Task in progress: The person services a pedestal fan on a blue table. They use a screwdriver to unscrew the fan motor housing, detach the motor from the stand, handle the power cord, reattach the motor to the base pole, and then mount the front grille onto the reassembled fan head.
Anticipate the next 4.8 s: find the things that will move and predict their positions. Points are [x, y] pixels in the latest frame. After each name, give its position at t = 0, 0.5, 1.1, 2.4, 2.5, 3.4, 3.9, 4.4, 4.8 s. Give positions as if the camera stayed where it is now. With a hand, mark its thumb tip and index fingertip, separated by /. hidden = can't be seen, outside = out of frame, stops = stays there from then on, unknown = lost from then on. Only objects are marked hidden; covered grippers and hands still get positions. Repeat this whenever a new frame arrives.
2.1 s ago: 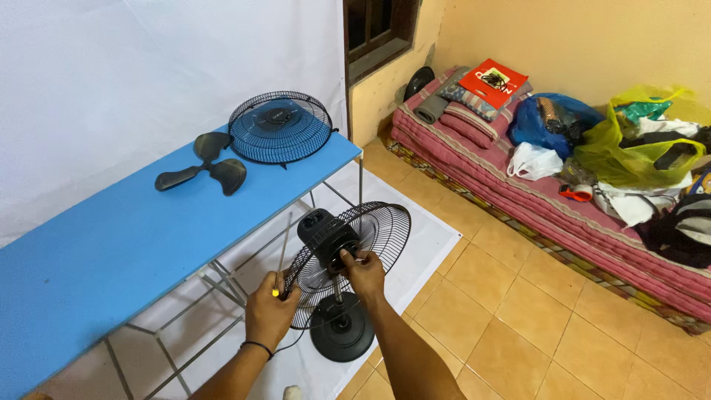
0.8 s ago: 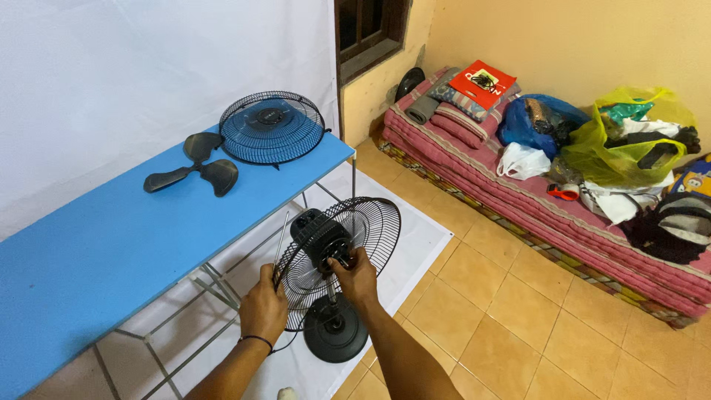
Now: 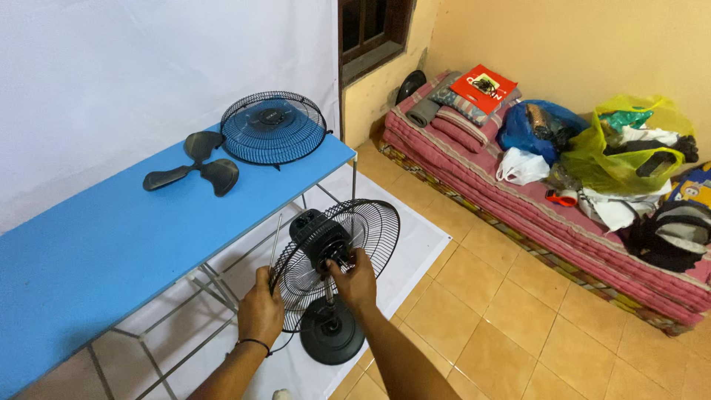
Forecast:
black pedestal fan with rear wire grille: [329, 251] [329, 246] [341, 258] [332, 254] [332, 254] [324, 254] [324, 254] [323, 256] [317, 257]
yellow and black screwdriver: [272, 261] [275, 273] [184, 236] [176, 236] stops
left hand: [277, 283]/[270, 272] [294, 283]/[277, 271] [183, 235]/[187, 224] [309, 266]/[329, 230] [312, 264]/[328, 232] [296, 259]/[318, 224] [297, 263]/[316, 224] [300, 261]/[317, 224] [297, 269]/[310, 224]
right hand: [327, 260]/[349, 250] [318, 266]/[347, 232] [333, 281]/[360, 247] [318, 263]/[346, 232] [314, 262]/[344, 233] [313, 265]/[336, 237] [310, 263]/[348, 238] [337, 253]/[367, 251] [349, 281]/[355, 284]

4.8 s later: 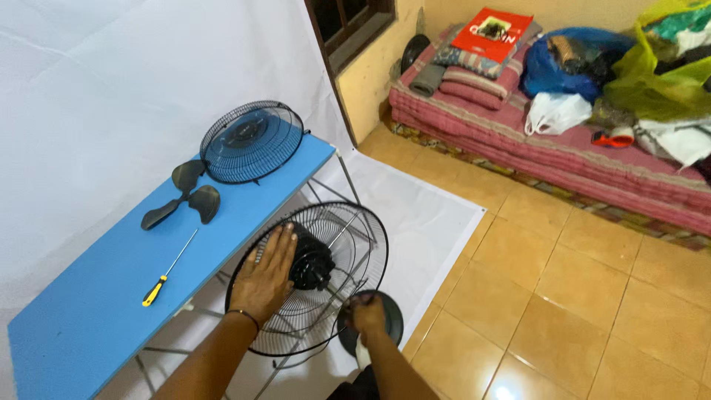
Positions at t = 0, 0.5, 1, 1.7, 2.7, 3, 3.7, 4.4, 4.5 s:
left hand: [291, 284]/[293, 236] [286, 281]/[293, 237] [282, 282]/[288, 235] [276, 286]/[280, 248] [276, 267]/[296, 235] [267, 275]/[231, 242] [283, 291]/[275, 270] [283, 299]/[264, 271] [282, 305]/[259, 272]
right hand: [349, 286]/[359, 287] [355, 279]/[352, 282] [356, 278]/[353, 281] [366, 263]/[365, 266] [350, 285]/[346, 290] [344, 289]/[347, 287] [356, 300]/[351, 293] [359, 292]/[359, 294] [360, 298]/[357, 294]

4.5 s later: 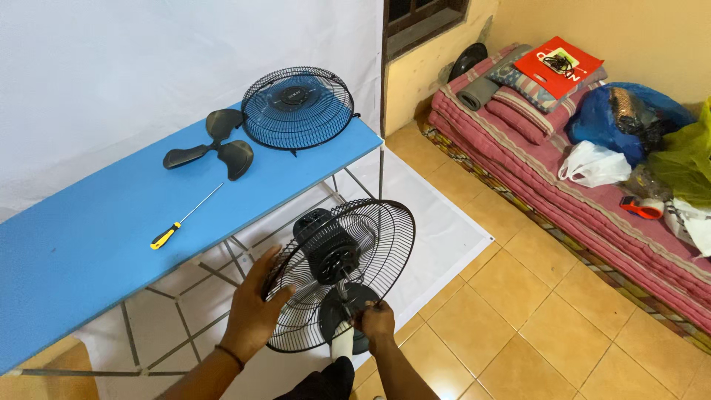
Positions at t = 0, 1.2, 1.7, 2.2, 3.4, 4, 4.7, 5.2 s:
black pedestal fan with rear wire grille: [337, 260] [330, 254] [334, 255] [337, 258] [332, 253] [334, 252] [328, 249] [333, 253]
left hand: [294, 288]/[278, 248] [264, 288]/[263, 279] [268, 287]/[267, 278] [267, 296]/[267, 283] [268, 282]/[266, 274] stops
right hand: [365, 297]/[362, 292] [322, 276]/[348, 255] [330, 255]/[346, 270] [339, 264]/[357, 264] [331, 254]/[354, 259] [322, 262]/[355, 252] [331, 245]/[319, 272] [331, 253]/[350, 266]

